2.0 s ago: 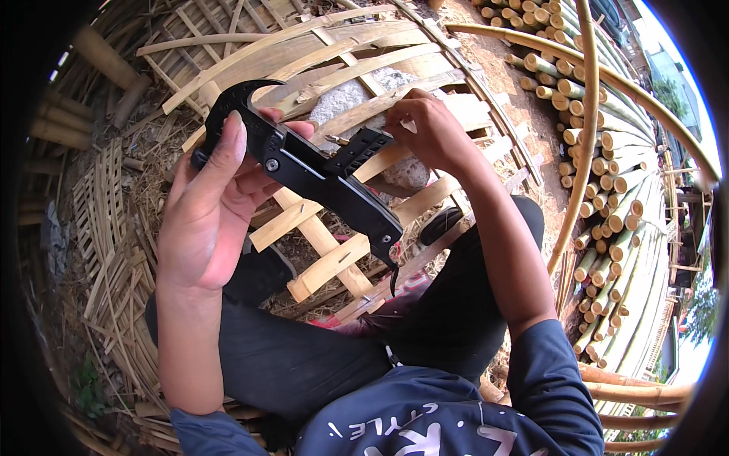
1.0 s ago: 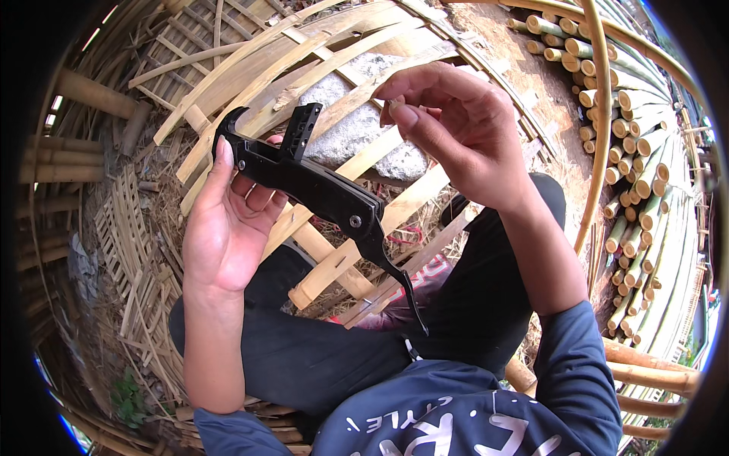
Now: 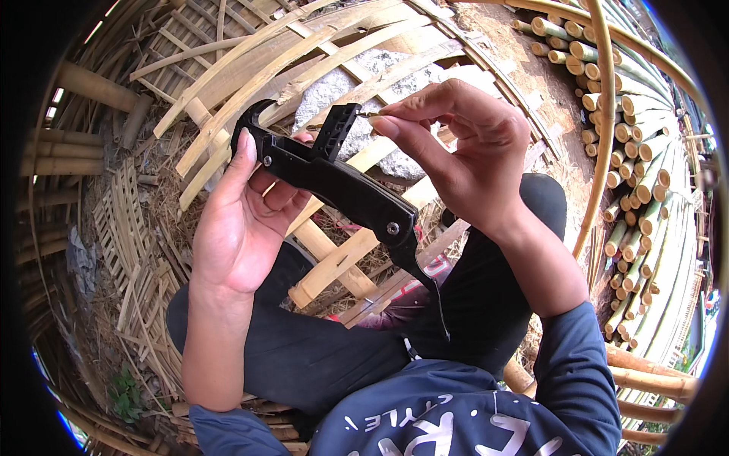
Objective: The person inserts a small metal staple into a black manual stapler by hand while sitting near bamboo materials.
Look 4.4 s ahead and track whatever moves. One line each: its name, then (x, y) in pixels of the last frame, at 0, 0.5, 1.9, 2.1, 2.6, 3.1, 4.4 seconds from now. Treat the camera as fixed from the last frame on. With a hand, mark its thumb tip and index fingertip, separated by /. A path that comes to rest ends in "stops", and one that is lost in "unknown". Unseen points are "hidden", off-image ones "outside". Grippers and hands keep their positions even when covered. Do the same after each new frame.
black hammer multi-tool: (328, 182) (330, 181) (317, 174) (323, 177) (314, 171) (315, 151) (340, 127)
small metal bit: (370, 115) (369, 117) (378, 113) (373, 110) (370, 115) (367, 120) (392, 96)
left hand: (234, 137)/(281, 130) (230, 139)/(279, 129) (218, 139)/(262, 125) (239, 137)/(278, 131) (255, 136)/(261, 129) (261, 117)/(269, 108) (288, 86)/(298, 90)
right hand: (380, 128)/(392, 124) (381, 125)/(396, 126) (386, 124)/(407, 131) (387, 118)/(397, 112) (378, 121)/(386, 116) (375, 126)/(383, 121) (399, 100)/(406, 101)

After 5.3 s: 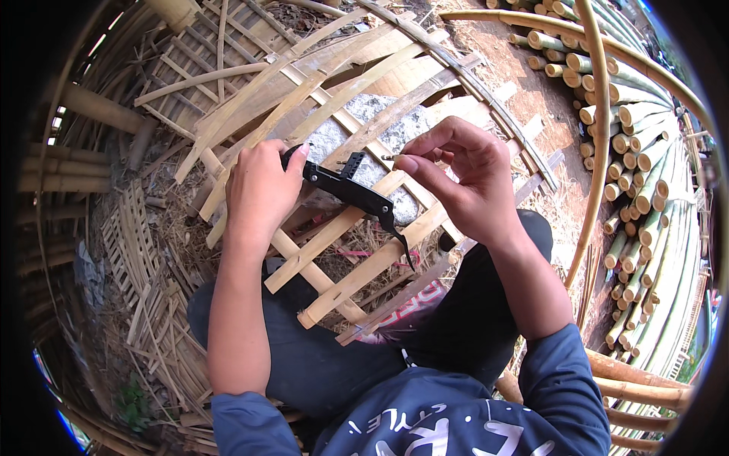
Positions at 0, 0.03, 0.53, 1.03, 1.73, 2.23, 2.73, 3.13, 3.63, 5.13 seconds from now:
small metal bit: (391, 157) (391, 157) (386, 166) (379, 171) (374, 177) (371, 187) (375, 198) (376, 194) (345, 164) (483, 179)
left hand: (300, 147)/(284, 162) (301, 147)/(285, 163) (320, 139)/(318, 134) (365, 186)/(366, 167) (354, 175)/(357, 180) (352, 185)/(354, 191) (351, 194)/(354, 203) (354, 191)/(357, 193) (310, 163)/(321, 152) (262, 219)/(258, 212)
right hand: (398, 162)/(406, 160) (398, 163)/(406, 161) (395, 167)/(403, 166) (396, 172)/(400, 169) (382, 181)/(391, 179) (378, 187)/(385, 183) (378, 197)/(389, 193) (384, 198)/(395, 190) (364, 168)/(367, 167) (477, 184)/(501, 170)

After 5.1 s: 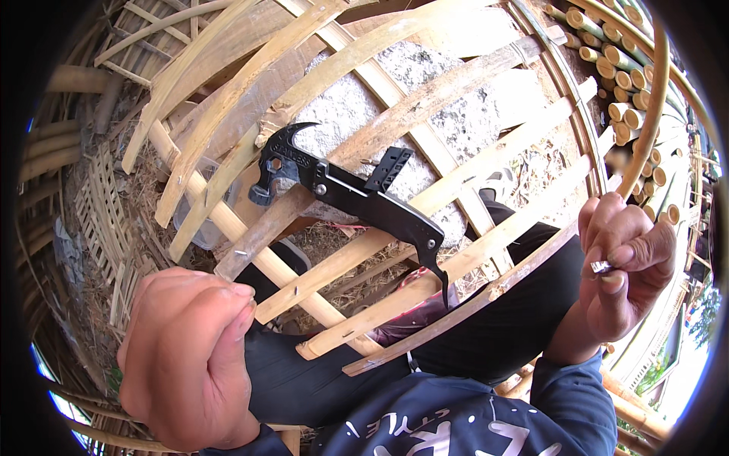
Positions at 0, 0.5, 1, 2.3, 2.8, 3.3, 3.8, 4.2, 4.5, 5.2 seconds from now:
small metal bit: (601, 267) (559, 221) (525, 215) (495, 201) (500, 200) (517, 188) (451, 163) (428, 150) (429, 148) (435, 143)
left hand: (238, 289)/(229, 286) (217, 272)/(213, 269) (246, 277)/(243, 269) (375, 196)/(374, 161) (368, 157)/(379, 143) (365, 154)/(368, 133) (342, 141)/(346, 97) (321, 156)/(322, 101) (317, 158)/(317, 101) (332, 166)/(339, 125)
right hand: (601, 285)/(619, 255) (553, 234)/(581, 221) (525, 223)/(545, 215) (504, 209)/(516, 210) (511, 206)/(515, 198) (529, 193)/(530, 184) (469, 161)/(467, 155) (443, 153)/(440, 145) (445, 152)/(443, 142) (451, 149)/(450, 137)

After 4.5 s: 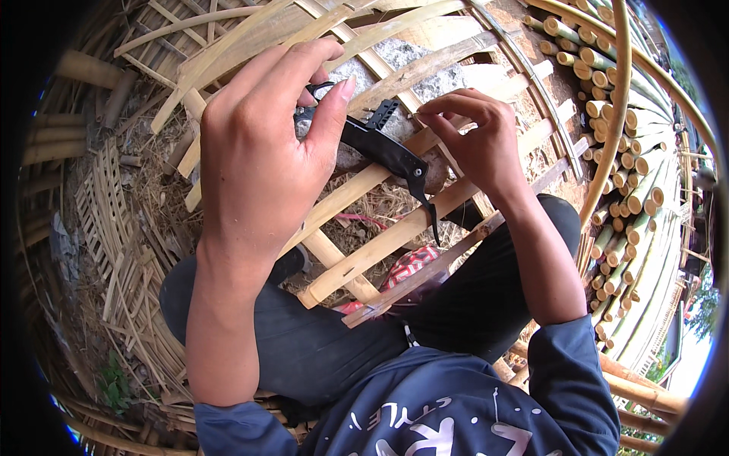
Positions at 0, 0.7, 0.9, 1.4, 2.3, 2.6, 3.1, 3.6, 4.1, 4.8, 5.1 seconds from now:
small metal bit: (413, 115) (417, 108) (403, 108) (405, 95) (391, 97) stops
left hand: (339, 86)/(344, 50) (345, 99)/(352, 71) (352, 100)/(362, 82) (348, 89)/(359, 72) (343, 80)/(355, 66) (344, 79)/(354, 65) (357, 109)/(367, 92) (367, 124)/(377, 105) stops
right hand: (426, 118)/(424, 110) (429, 111)/(428, 104) (414, 110)/(414, 104) (410, 92)/(410, 89) (399, 91)/(390, 89) (396, 91)/(387, 89) (397, 89)/(384, 86) (392, 86)/(386, 86) stops

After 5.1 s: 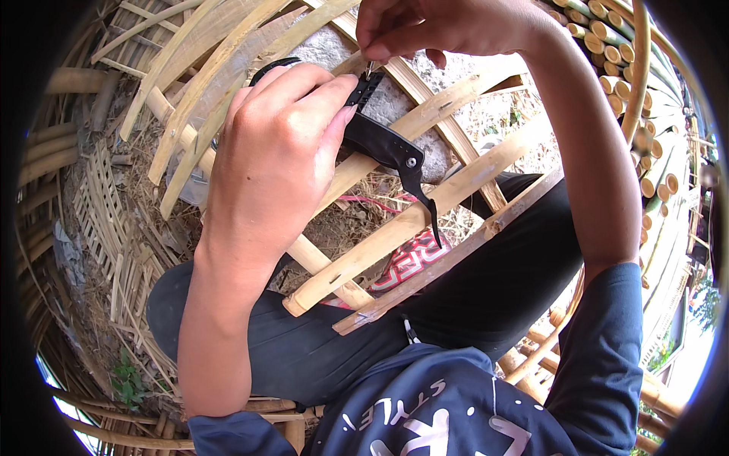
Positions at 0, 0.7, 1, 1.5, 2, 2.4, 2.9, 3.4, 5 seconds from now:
left hand: (340, 110)/(351, 80) (337, 103)/(351, 78) (333, 105)/(349, 77) (333, 105)/(349, 77) (322, 104)/(354, 74) (305, 116)/(357, 78) (299, 133)/(356, 89) (306, 133)/(362, 85) (312, 139)/(358, 89)
right hand: (378, 58)/(374, 55) (394, 71)/(399, 71) (392, 75)/(395, 70) (392, 75)/(397, 67) (391, 75)/(398, 68) (389, 78)/(397, 71) (395, 70)/(396, 78) (386, 74)/(394, 69) (393, 81)/(399, 79)

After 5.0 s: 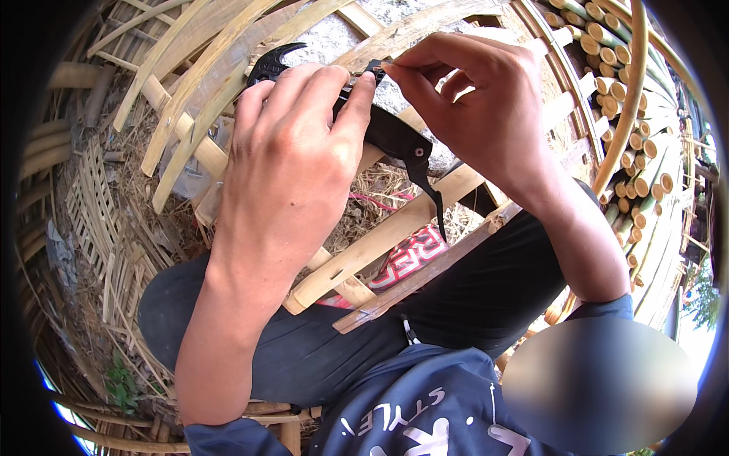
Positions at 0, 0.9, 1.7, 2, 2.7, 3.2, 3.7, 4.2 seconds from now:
small metal bit: (380, 66) (380, 66) (380, 68) (380, 67) (401, 49) (412, 43) (420, 38) (420, 38)
left hand: (316, 128)/(365, 78) (316, 132)/(371, 77) (322, 128)/(370, 78) (323, 128)/(371, 80) (314, 131)/(374, 75) (303, 126)/(378, 70) (294, 131)/(370, 64) (296, 132)/(376, 62)
right hand: (401, 71)/(408, 69) (401, 71)/(404, 66) (402, 73)/(406, 69) (401, 74)/(400, 67) (418, 56)/(419, 49) (440, 37)/(435, 49) (445, 36)/(440, 43) (445, 37)/(441, 41)

